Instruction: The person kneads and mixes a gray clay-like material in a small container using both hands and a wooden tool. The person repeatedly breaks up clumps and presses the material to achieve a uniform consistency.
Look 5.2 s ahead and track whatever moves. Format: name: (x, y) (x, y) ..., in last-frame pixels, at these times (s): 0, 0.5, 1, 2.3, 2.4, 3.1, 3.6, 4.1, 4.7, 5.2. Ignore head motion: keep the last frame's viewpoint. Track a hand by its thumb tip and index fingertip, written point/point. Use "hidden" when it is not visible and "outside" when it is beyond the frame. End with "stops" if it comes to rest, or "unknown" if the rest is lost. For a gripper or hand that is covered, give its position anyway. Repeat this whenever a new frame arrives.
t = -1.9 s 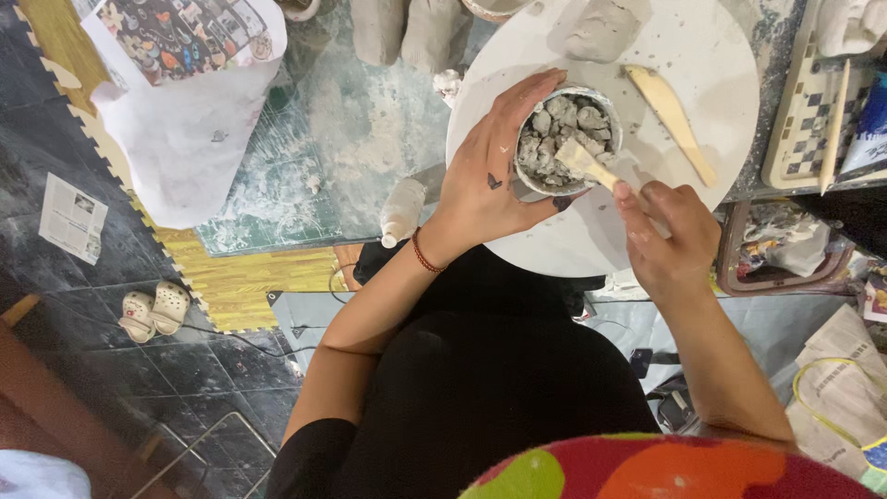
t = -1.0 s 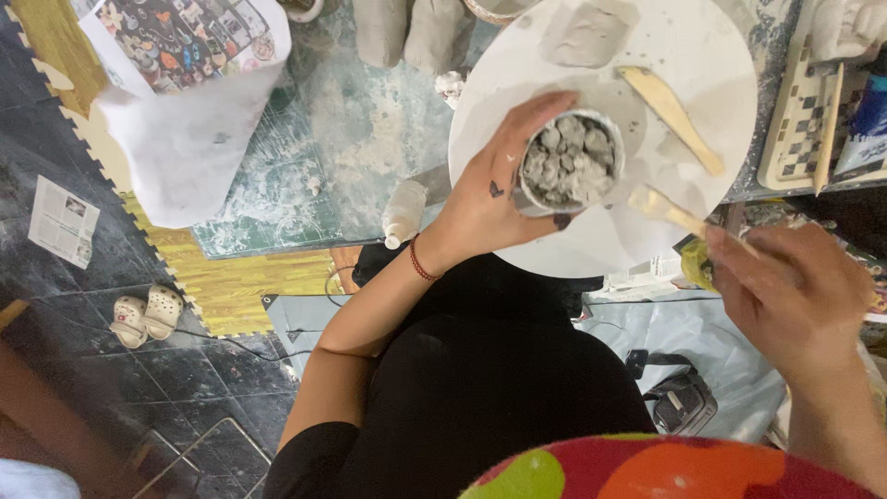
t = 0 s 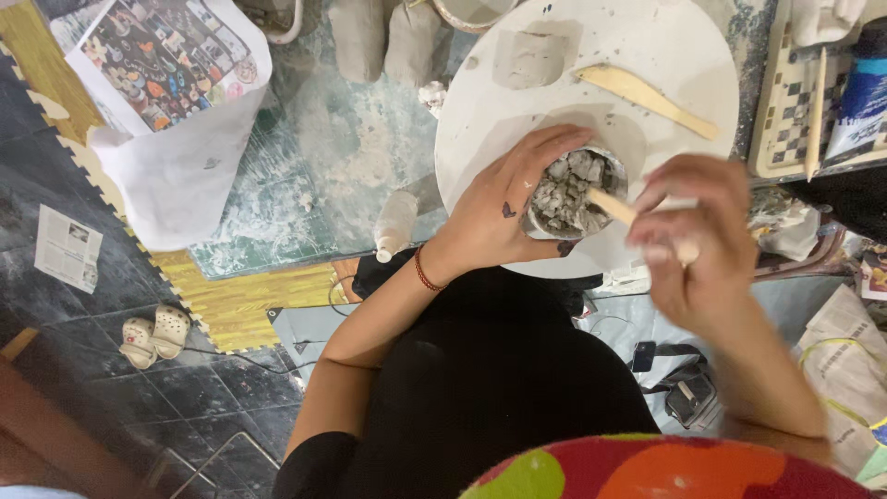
wooden spatula tool: (624, 213) (607, 202) (580, 216) (582, 208) (580, 215) (644, 227) (612, 196) (610, 221) (597, 194) (569, 201)
left hand: (572, 242)/(581, 137) (573, 245)/(584, 135) (571, 251)/(583, 134) (580, 216)/(590, 133) (583, 221)/(593, 130) (583, 237)/(595, 131) (581, 241)/(596, 137) (576, 248)/(599, 136) stops
right hand: (641, 227)/(643, 229) (753, 292)/(682, 297) (586, 292)/(595, 292) (510, 287)/(540, 294) (514, 297)/(549, 305) (768, 314)/(740, 328) (711, 266)/(673, 254) (635, 251)/(692, 238) (711, 265)/(684, 277) (654, 242)/(638, 265)

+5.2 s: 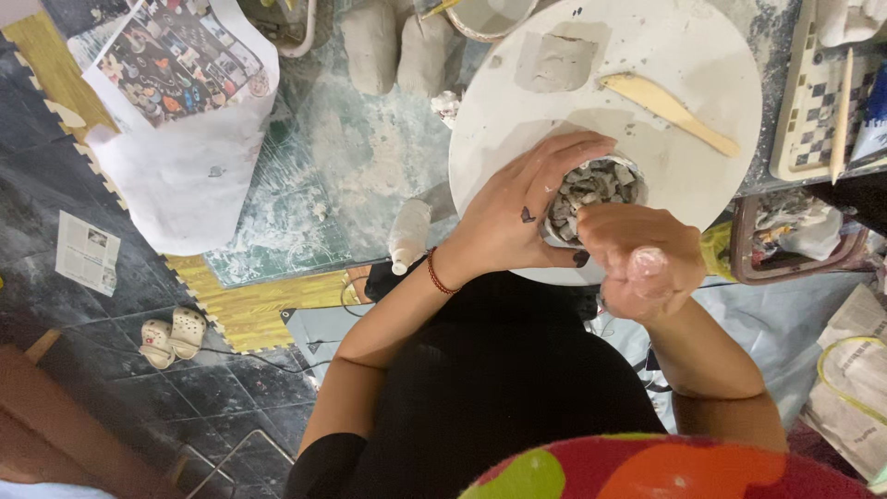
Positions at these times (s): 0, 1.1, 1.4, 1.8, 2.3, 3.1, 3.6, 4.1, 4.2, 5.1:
small white container of clay: (593, 197) (605, 195) (601, 196) (599, 196) (601, 195) (598, 197) (606, 196) (610, 183) stops
wooden spatula tool: (575, 208) (641, 183) (628, 169) (615, 158) (622, 154) (628, 143) (645, 147) (684, 194) (687, 199) (600, 257)
crumbly gray clay lump: hidden hidden hidden hidden hidden (596, 202) (597, 202) (612, 228) (610, 221) (592, 207)
left hand: (580, 256)/(605, 146) (599, 241)/(608, 143) (601, 242)/(610, 142) (596, 241)/(608, 142) (595, 240)/(608, 142) (594, 241)/(603, 140) (609, 257)/(614, 154) (641, 241)/(646, 203) (648, 197)/(642, 196) (559, 95)/(574, 178)
right hand: (663, 252)/(647, 272) (806, 231)/(721, 263) (783, 150)/(733, 206) (758, 78)/(739, 147) (819, 16)/(763, 124) outside/(747, 70) (819, 24)/(771, 108) outside/(828, 236) outside/(827, 257) (559, 415)/(594, 370)

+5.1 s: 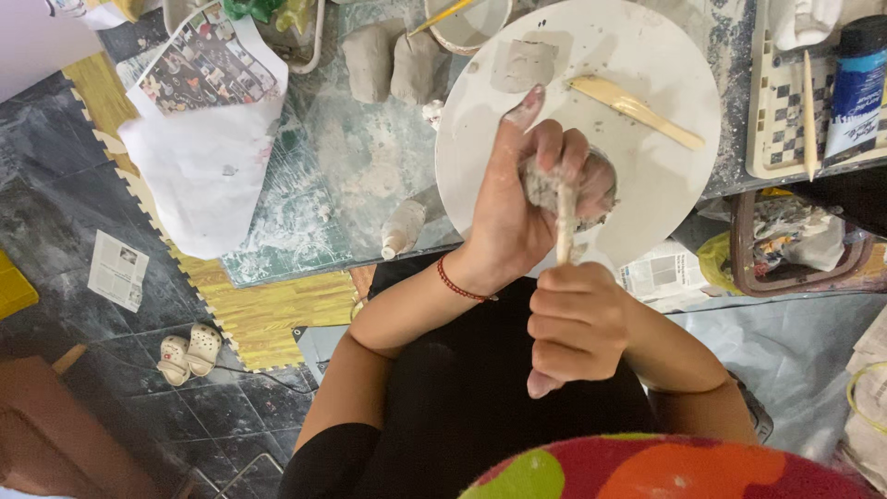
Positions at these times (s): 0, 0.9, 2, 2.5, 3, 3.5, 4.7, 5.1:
wooden spatula tool: (565, 233) (683, 213) (677, 202) (683, 182) (684, 178) (692, 183) (621, 126) (621, 126)
crumbly gray clay lump: (557, 190) (589, 198) (596, 209) (580, 205) (570, 213) (566, 216) (542, 178) (569, 195)
left hand: (522, 93)/(540, 164) (608, 223)/(634, 137) (634, 224)/(652, 182) (628, 207)/(631, 183) (618, 210)/(617, 187) (609, 206)/(609, 185) (512, 135)/(561, 153) (548, 165)/(591, 175)
right hand: (529, 379)/(566, 342) outside/(842, 273) outside/(801, 187) outside/(821, 164) outside/(825, 168) outside/(854, 168) (683, 191)/(703, 182) (541, 242)/(611, 138)

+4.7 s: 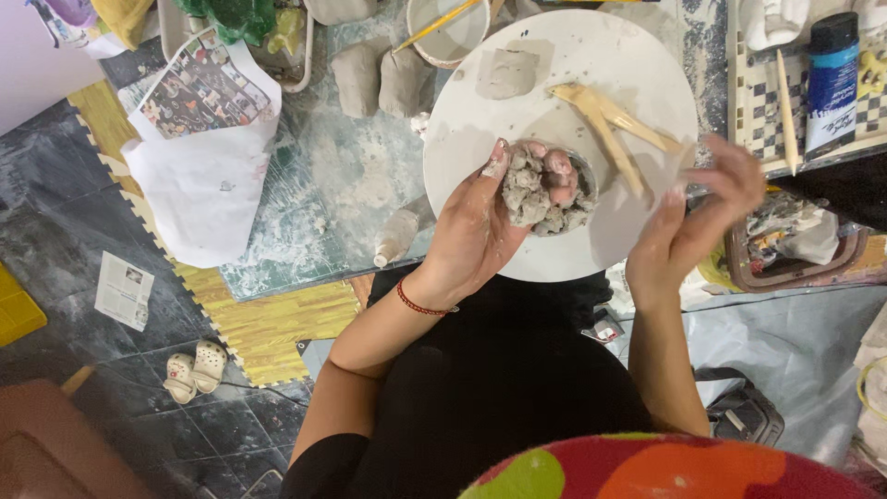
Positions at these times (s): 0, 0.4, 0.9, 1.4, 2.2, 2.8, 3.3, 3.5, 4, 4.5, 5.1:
crumbly gray clay lump: (527, 187) (556, 202) (561, 226) (573, 218) (562, 210) (582, 221) (570, 229) (569, 235) (559, 272) (564, 248) (569, 227)
left hand: (495, 147)/(544, 162) (533, 174)/(576, 181) (564, 227)/(575, 190) (553, 226)/(579, 174) (563, 221)/(566, 166) (546, 205)/(596, 187) (542, 232)/(564, 161) (551, 233)/(571, 194) (566, 312)/(555, 245) (574, 244)/(567, 222) (547, 234)/(561, 195)
right hand: (667, 193)/(686, 183) (530, 249)/(590, 145) (541, 266)/(569, 182) (567, 259)/(597, 159) (571, 244)/(601, 171) (570, 261)/(642, 172) (556, 274)/(589, 187) (559, 272)/(585, 193) (531, 302)/(565, 234) (555, 250)/(579, 232) (568, 279)/(589, 215)

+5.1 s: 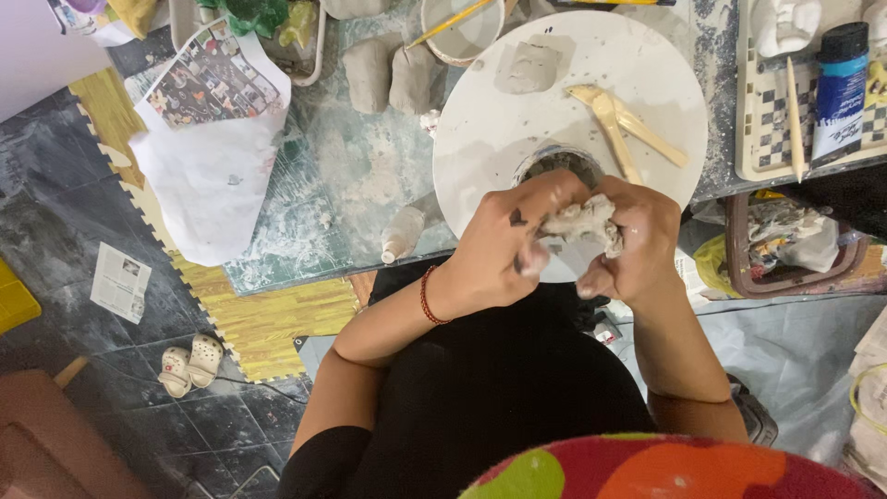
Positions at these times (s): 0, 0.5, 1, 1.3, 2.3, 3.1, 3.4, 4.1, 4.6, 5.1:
crumbly gray clay lump: (585, 223) (574, 224) (580, 235) (581, 234) (542, 236) (535, 215) (545, 216) (541, 227) (558, 229) (531, 215)
left hand: (565, 229)/(578, 190) (570, 213)/(596, 183) (561, 240)/(598, 177) (523, 264)/(597, 164) (487, 203)/(555, 241) (493, 145)/(538, 211) (477, 152)/(572, 130) (550, 175)/(525, 258) (547, 149)/(594, 187) (524, 155)/(519, 237)
right hand: (581, 276)/(603, 213) (564, 250)/(600, 197) (589, 280)/(622, 215) (578, 273)/(591, 192) (514, 267)/(537, 213) (528, 231)/(553, 221) (515, 231)/(572, 175) (541, 244)/(568, 191) (545, 252)/(568, 177) (572, 332)/(643, 161)

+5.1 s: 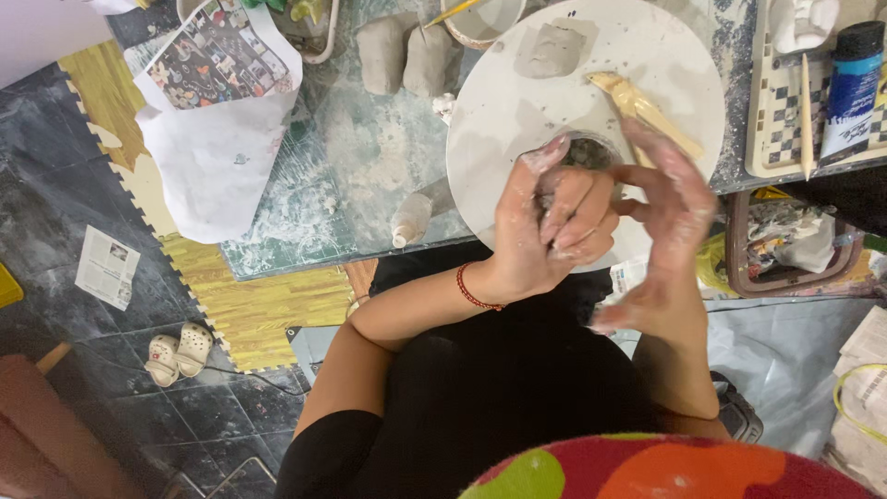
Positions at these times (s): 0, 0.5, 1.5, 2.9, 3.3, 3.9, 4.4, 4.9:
crumbly gray clay lump: (552, 204) (570, 190) (576, 212) (595, 208) (595, 236) (594, 243) (584, 233) (582, 234)
left hand: (547, 142)/(537, 226) (533, 129)/(574, 178) (552, 214)/(577, 158) (564, 220)/(578, 187) (581, 249)/(594, 201) (586, 258)/(593, 217) (574, 240)/(583, 215) (574, 236)/(584, 205)
right hand: (593, 321)/(670, 151) (578, 240)/(678, 162) (589, 239)/(633, 194) (631, 217)/(620, 195) (621, 244)/(612, 208) (610, 247)/(615, 229) (616, 240)/(612, 224) (621, 246)/(617, 232)

